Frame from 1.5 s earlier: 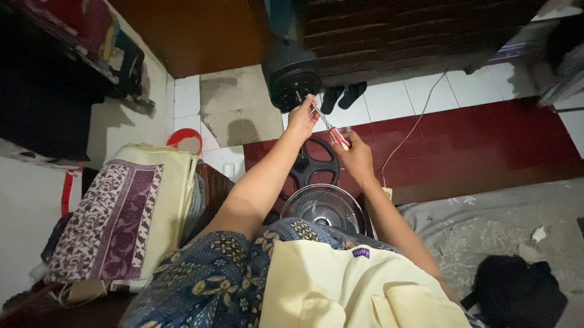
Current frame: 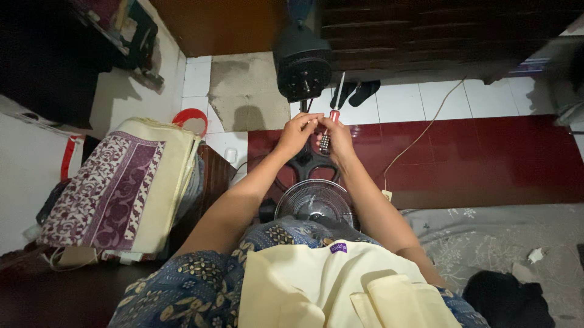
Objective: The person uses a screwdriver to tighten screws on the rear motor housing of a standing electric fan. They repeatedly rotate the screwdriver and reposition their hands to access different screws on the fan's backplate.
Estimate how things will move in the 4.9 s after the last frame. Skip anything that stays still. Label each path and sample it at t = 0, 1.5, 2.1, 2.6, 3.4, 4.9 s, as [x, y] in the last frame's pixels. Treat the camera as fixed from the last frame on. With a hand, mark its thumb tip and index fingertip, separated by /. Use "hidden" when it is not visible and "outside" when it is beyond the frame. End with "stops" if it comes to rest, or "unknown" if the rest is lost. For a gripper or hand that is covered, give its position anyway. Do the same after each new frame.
red-handled screwdriver: [335, 114] [321, 19] [323, 18] [328, 29] [364, 83] [349, 7]
black standing fan: [305, 109] [292, 63] [294, 63] [296, 75] [317, 106] [323, 65]
left hand: [315, 122]/[320, 116] [285, 48]/[283, 52] [277, 38]/[272, 53] [279, 46]/[273, 57] [296, 57]/[290, 68] [330, 59]/[327, 60]
right hand: [322, 118]/[320, 120] [311, 26]/[318, 24] [312, 25]/[321, 22] [316, 37]/[326, 34] [347, 87]/[349, 90] [335, 8]/[329, 11]

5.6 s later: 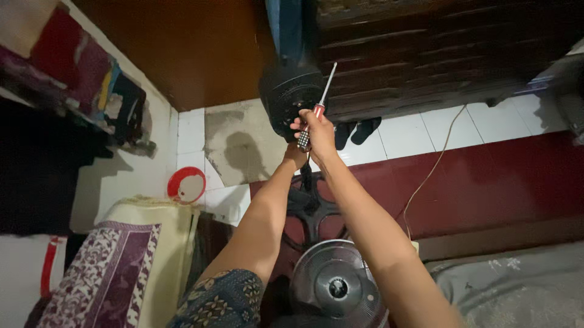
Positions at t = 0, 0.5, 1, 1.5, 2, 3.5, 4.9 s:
red-handled screwdriver: [319, 108] [313, 81] [305, 41] [297, 26] [302, 23] [311, 123] [318, 130]
black standing fan: [306, 164] [297, 145] [291, 117] [284, 108] [286, 103] stops
left hand: [311, 144]/[308, 145] [305, 121]/[296, 122] [297, 96]/[297, 88] [290, 83]/[284, 85] [293, 84]/[291, 82] [287, 68]/[280, 68] [284, 65]/[277, 64]
right hand: [304, 112]/[300, 112] [299, 83]/[293, 84] [292, 42]/[288, 44] [283, 27]/[280, 29] [287, 23]/[286, 26] [299, 123]/[298, 125] [305, 126]/[307, 132]

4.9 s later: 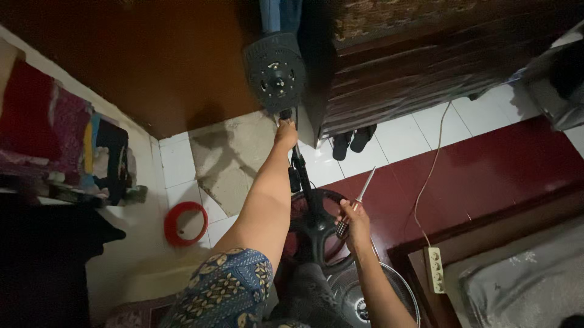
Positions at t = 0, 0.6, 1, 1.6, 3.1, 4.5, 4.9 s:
red-handled screwdriver: [358, 201] [352, 196] [335, 184] [329, 182] [288, 90] stops
black standing fan: [298, 159] [291, 160] [288, 166] [281, 158] [279, 149] stops
left hand: [293, 123]/[283, 122] [284, 125]/[276, 124] [281, 132]/[272, 131] [275, 125]/[267, 125] [281, 122]/[273, 121] [265, 111]/[254, 109] [244, 81]/[220, 68]
right hand: [343, 201]/[345, 204] [338, 197]/[340, 201] [322, 183]/[323, 187] [319, 183]/[319, 188] [275, 93]/[278, 95] stops

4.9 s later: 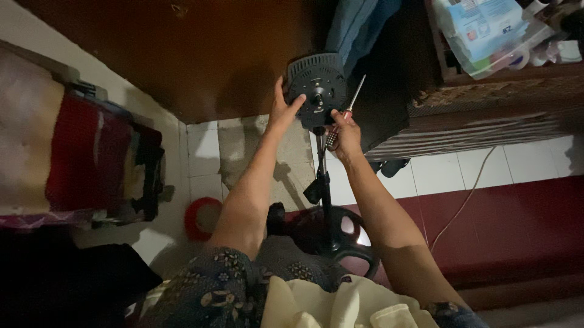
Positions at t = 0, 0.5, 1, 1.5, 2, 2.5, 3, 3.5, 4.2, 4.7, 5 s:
red-handled screwdriver: [348, 113] [345, 115] [344, 115] [343, 115] [343, 117] [349, 116] [342, 110] [347, 103] [326, 93] stops
left hand: [304, 96]/[280, 78] [302, 75]/[291, 72] [301, 74]/[289, 71] [301, 74]/[290, 74] [297, 74]/[288, 75] [295, 76]/[286, 73] [300, 89]/[287, 64] [299, 96]/[286, 73] [294, 97]/[280, 73] stops
right hand: [334, 112]/[338, 118] [332, 115]/[335, 118] [331, 116]/[333, 118] [330, 114]/[333, 118] [330, 116]/[331, 118] [333, 119]/[334, 122] [328, 114]/[332, 116] [331, 104]/[338, 105] [312, 97]/[315, 97] stops

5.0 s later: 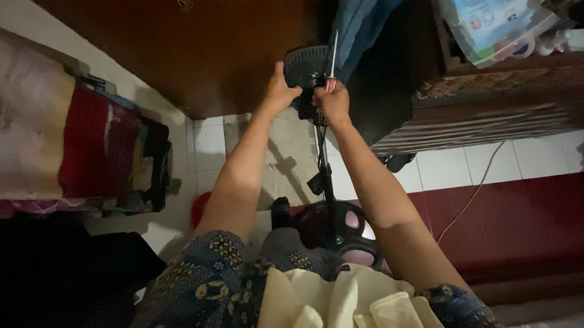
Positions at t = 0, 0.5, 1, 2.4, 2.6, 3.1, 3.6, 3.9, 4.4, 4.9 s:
red-handled screwdriver: [330, 83] [332, 82] [335, 84] [340, 79] [341, 81] [339, 81] [376, 87] [417, 114] [437, 101] [441, 95]
black standing fan: [323, 161] [324, 161] [325, 160] [329, 156] [329, 157] [328, 156] [330, 160] [332, 159] [333, 156] [336, 152]
left hand: [299, 88]/[284, 63] [299, 87]/[284, 61] [301, 87]/[286, 63] [308, 84]/[293, 38] [307, 84]/[298, 39] [307, 88]/[299, 43] [312, 87]/[304, 39] [310, 88]/[303, 44] [310, 87]/[301, 42] [314, 85]/[307, 39]
right hand: [317, 88]/[319, 87] [317, 88]/[320, 88] [320, 88]/[321, 89] [324, 85]/[328, 85] [325, 87]/[328, 87] [327, 87]/[332, 88] [361, 88]/[366, 92] [401, 113]/[403, 113] [426, 94]/[425, 94] [430, 85]/[432, 84]

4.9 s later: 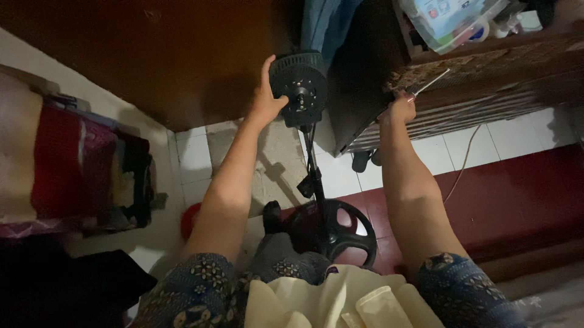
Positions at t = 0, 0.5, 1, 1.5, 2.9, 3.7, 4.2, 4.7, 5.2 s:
red-handled screwdriver: [411, 97] [408, 96] [409, 98] [412, 111] [320, 126] [323, 123] stops
right hand: [399, 88]/[401, 87] [395, 87]/[400, 95] [395, 88]/[400, 86] [398, 102]/[403, 99] [319, 138]/[324, 127] [322, 133]/[321, 126] [321, 135]/[324, 123] [321, 137]/[325, 123] [325, 137]/[329, 120]

